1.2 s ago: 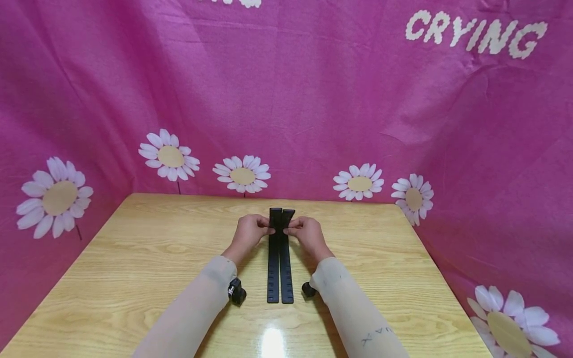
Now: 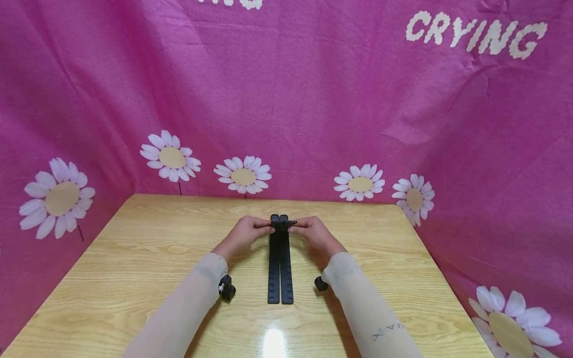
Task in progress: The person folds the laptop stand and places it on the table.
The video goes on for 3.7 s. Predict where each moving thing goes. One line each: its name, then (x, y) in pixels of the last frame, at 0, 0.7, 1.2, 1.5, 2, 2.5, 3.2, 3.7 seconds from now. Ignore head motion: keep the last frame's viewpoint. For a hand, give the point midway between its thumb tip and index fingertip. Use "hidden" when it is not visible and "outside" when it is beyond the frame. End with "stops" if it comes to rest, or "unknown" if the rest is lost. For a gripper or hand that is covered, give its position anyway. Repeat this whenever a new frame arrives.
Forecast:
left hand: (279, 225) (278, 231) (279, 239) (278, 242) stops
right hand: (291, 227) (290, 231) (289, 239) (289, 241) (289, 239) (289, 240) stops

